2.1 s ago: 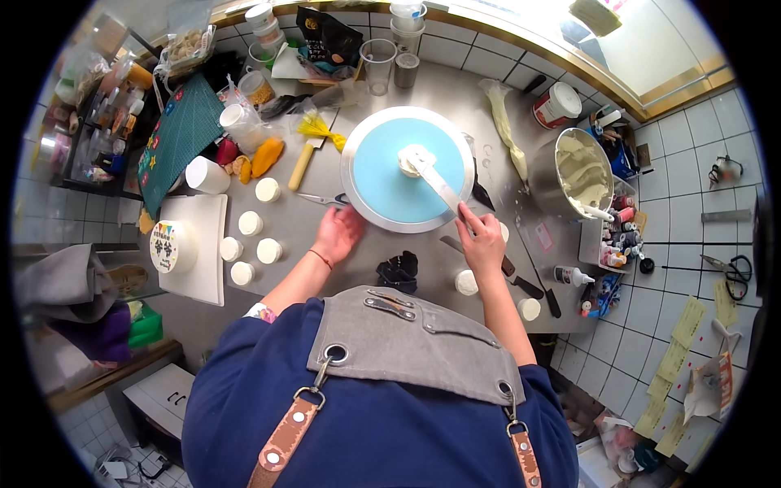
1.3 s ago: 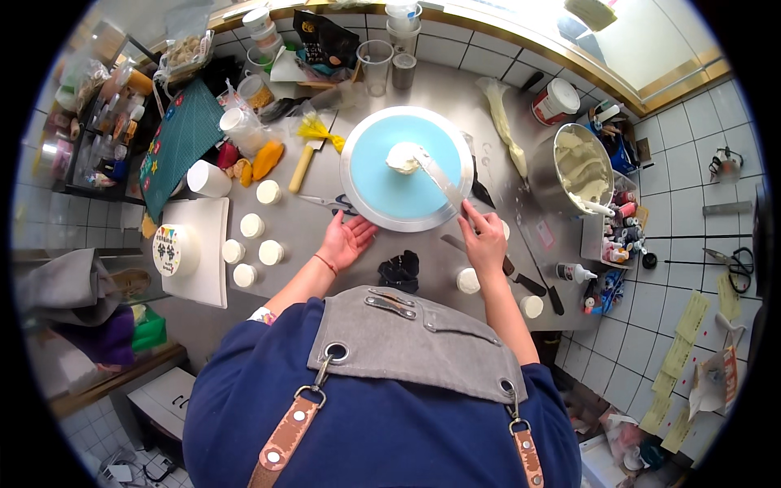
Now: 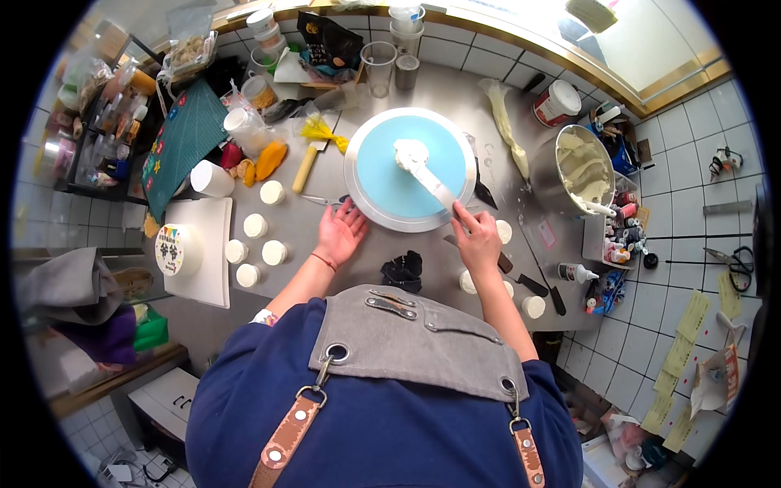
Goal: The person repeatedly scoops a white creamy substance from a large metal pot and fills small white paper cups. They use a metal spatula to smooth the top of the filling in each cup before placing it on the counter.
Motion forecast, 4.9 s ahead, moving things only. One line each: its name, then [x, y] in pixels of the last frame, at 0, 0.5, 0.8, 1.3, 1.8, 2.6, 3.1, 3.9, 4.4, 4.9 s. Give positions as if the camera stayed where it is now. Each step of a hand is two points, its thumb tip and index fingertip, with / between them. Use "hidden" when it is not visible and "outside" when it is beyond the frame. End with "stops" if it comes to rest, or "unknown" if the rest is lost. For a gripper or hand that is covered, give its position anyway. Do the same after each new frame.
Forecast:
metal offset spatula with wooden handle: [444, 195] [579, 196] [556, 241] [565, 223] [568, 192] [538, 240] [546, 265] [478, 225] [459, 229] [452, 244]
small white paper cup of cream: [411, 155] [411, 155] [411, 155] [411, 155] [411, 155] [411, 155] [411, 155] [395, 183] [379, 199] [368, 206]
left hand: [329, 204]/[354, 199] [340, 215]/[365, 217] [336, 208]/[363, 211] [327, 218]/[350, 219] [321, 226]/[337, 226] [357, 221]/[341, 199] [410, 182]/[373, 143] [401, 216]/[378, 149] [392, 235]/[388, 176] [402, 224]/[402, 184]
right hand: [453, 222]/[455, 204] [563, 219]/[581, 206] [546, 270]/[556, 250] [556, 241]/[564, 226] [562, 204]/[568, 191] [538, 252]/[533, 246] [534, 290]/[539, 281] [485, 261]/[489, 253] [476, 267]/[478, 259] [471, 281]/[475, 274]

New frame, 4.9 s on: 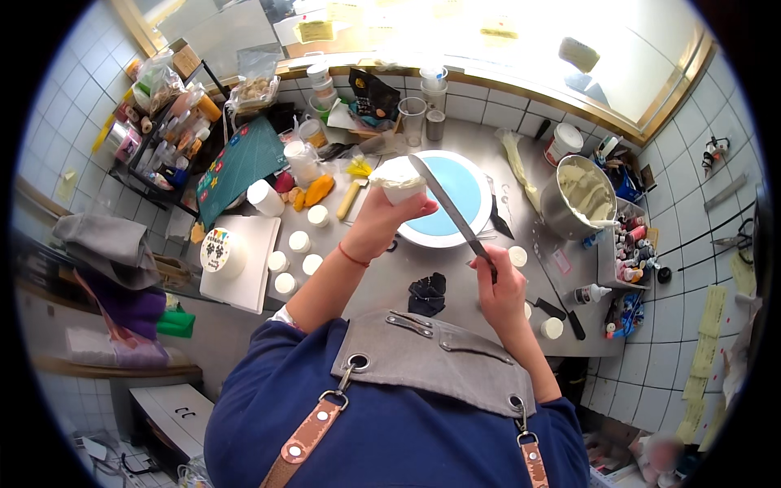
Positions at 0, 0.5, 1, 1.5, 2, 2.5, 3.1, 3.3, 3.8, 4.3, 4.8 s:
metal offset spatula with wooden handle: [464, 227] [474, 221] [470, 225] [465, 227] [475, 222] [463, 233] [579, 231] [592, 221] [557, 286] [478, 241] [475, 237]
small white paper cup of cream: [400, 182] [414, 176] [402, 178] [400, 179] [411, 172] [393, 174] [406, 179] [422, 181] [422, 201] [406, 208] [411, 196]
left hand: [424, 198]/[425, 175] [415, 198]/[419, 165] [414, 199]/[411, 168] [419, 197]/[411, 168] [418, 189]/[415, 163] [411, 188]/[398, 161] [422, 200]/[410, 167] [435, 208]/[423, 165] [432, 216]/[414, 176] [409, 234]/[428, 199] [413, 221]/[428, 181]
right hand: [481, 260]/[483, 252] [485, 256]/[487, 249] [483, 258]/[486, 252] [480, 260]/[482, 253] [487, 257]/[489, 251] [481, 263]/[483, 255] [571, 239]/[581, 227] [585, 244]/[594, 229] [551, 321]/[561, 299] [494, 284]/[492, 258] [492, 281]/[494, 253]

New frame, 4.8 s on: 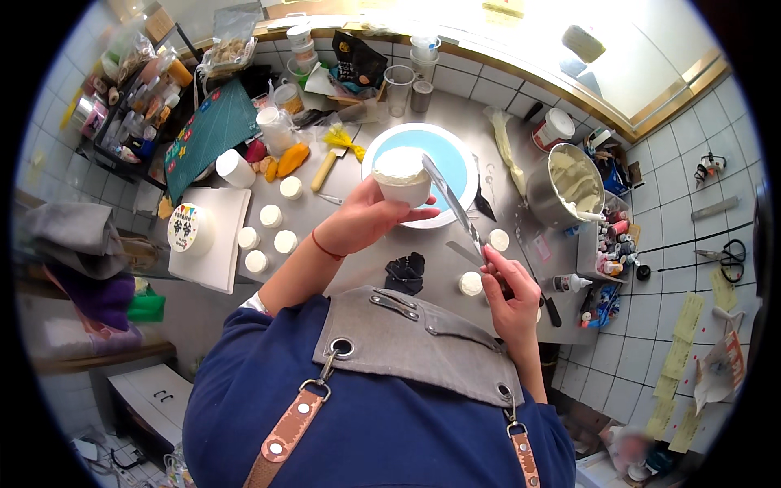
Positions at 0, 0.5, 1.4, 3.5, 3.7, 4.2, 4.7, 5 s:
metal offset spatula with wooden handle: [469, 228] [460, 239] [460, 232] [468, 226] [451, 248] [581, 214] [504, 215] [470, 200]
small white paper cup of cream: [402, 178] [414, 163] [406, 169] [413, 166] [414, 167] [416, 165] stops
left hand: [404, 208]/[422, 164] [412, 200]/[419, 153] [422, 201]/[414, 147] [429, 198]/[409, 143] [430, 196]/[401, 145] [427, 189]/[406, 156] stops
right hand: [484, 276]/[489, 247] [478, 286]/[488, 254] [476, 282]/[484, 250] [475, 278]/[483, 246] [471, 288]/[477, 256] [570, 236]/[581, 223] [513, 250]/[515, 221] [485, 236]/[484, 212]

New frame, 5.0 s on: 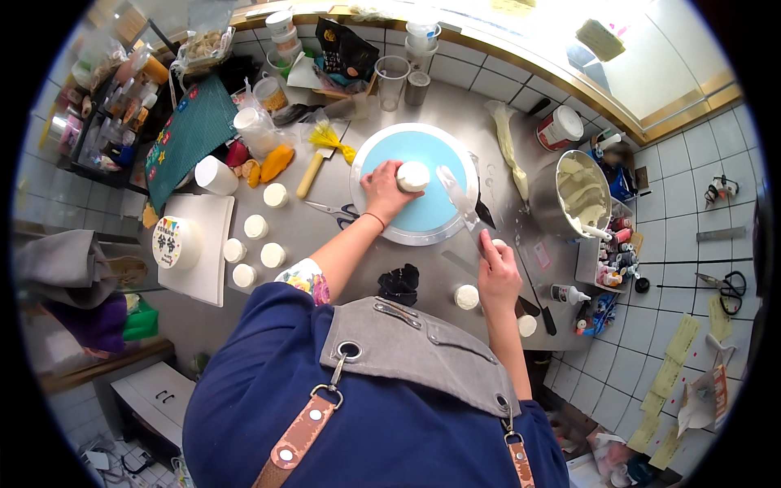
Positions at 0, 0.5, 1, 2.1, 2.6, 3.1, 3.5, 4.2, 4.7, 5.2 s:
metal offset spatula with wooden handle: [470, 217] [446, 212] [444, 216] [440, 211] [442, 221] [584, 225] [531, 287] [509, 271] [445, 268] [425, 290]
small white paper cup of cream: [412, 177] [420, 180] [420, 180] [420, 180] [420, 180] [420, 180] [420, 180] [389, 187] [358, 236] [376, 223]
left hand: [421, 195]/[400, 167] [364, 195]/[347, 178] [364, 234]/[369, 224] [349, 224]/[363, 217] [352, 220]/[371, 222] [369, 219]/[349, 201] [420, 201]/[410, 152] [404, 214]/[398, 172] [381, 267]/[385, 224] [393, 256]/[386, 206]
right hand: [484, 258]/[484, 232] [453, 239]/[458, 221] [451, 246]/[456, 229] [449, 241]/[454, 223] [449, 252]/[455, 235] [569, 238]/[583, 227] [521, 315]/[533, 299] [508, 300]/[511, 293] [465, 297]/[463, 282] [454, 316]/[451, 304]

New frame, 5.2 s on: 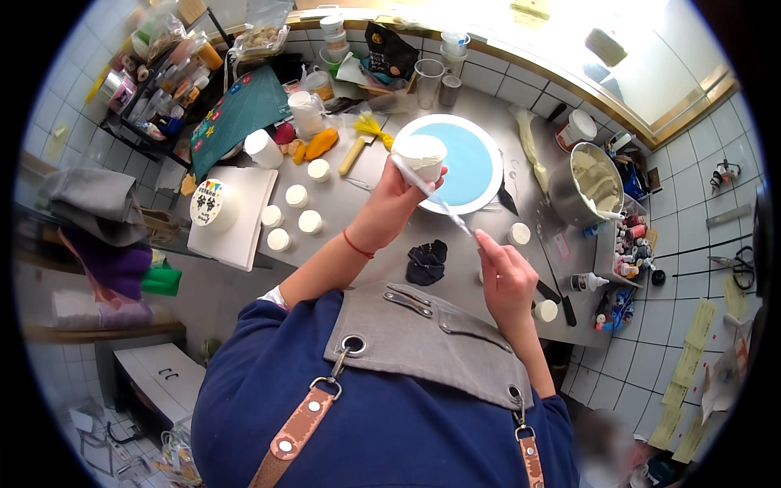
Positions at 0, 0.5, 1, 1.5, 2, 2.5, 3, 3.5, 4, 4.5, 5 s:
metal offset spatula with wooden handle: [458, 221] [485, 234] [480, 229] [489, 228] [477, 246] [577, 228] [590, 223] [525, 226] [495, 216] [495, 226] [505, 207]
small white paper cup of cream: [419, 160] [412, 162] [413, 155] [416, 149] [409, 138] [432, 165] [437, 166] [441, 164] [444, 180] [448, 176] [442, 164]
left hand: [432, 183]/[426, 148] [440, 188]/[417, 152] [413, 174]/[420, 138] [417, 179]/[422, 131] [415, 173]/[408, 119] [441, 184]/[419, 154] [444, 182]/[425, 157] [443, 181]/[424, 152] [439, 211]/[431, 154] [444, 206]/[435, 152] [448, 183]/[433, 152]
right hand: [483, 250]/[481, 231] [487, 259]/[484, 248] [482, 257]/[480, 245] [491, 258]/[487, 249] [484, 271]/[476, 268] [567, 248]/[571, 234] [578, 250]/[591, 233] [528, 263]/[536, 238] [502, 252]/[503, 227] [498, 263]/[499, 237] [508, 251]/[514, 230]

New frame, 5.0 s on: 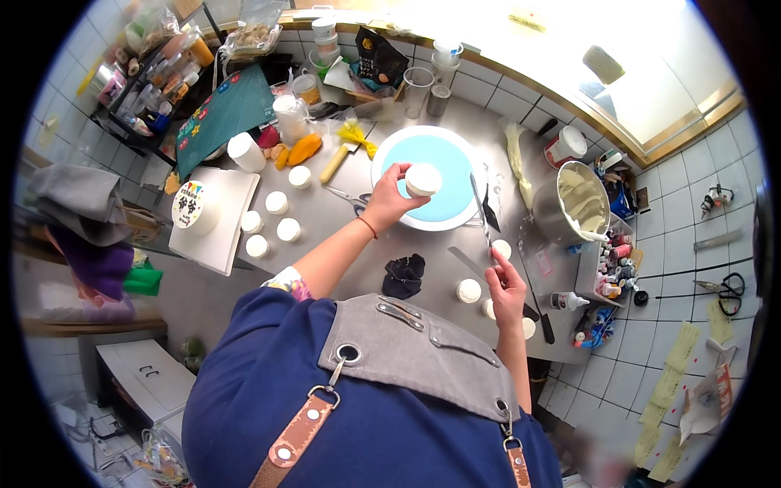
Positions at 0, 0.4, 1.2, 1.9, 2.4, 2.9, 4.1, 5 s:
metal offset spatula with wooden handle: [486, 227] [479, 219] [468, 207] [460, 211] [457, 210] [456, 209] [456, 206] hidden
small white paper cup of cream: [422, 181] [429, 175] [434, 168] stops
left hand: [428, 199]/[415, 167] [433, 191]/[419, 164] [427, 187]/[415, 160] [393, 239]/[396, 236] [374, 230]/[378, 227] [371, 227]/[376, 226] [365, 209]/[391, 218] [378, 219]/[395, 244]
right hand: [486, 271]/[494, 250] [484, 254]/[492, 236] [474, 236]/[482, 219] [465, 237]/[472, 220] stops

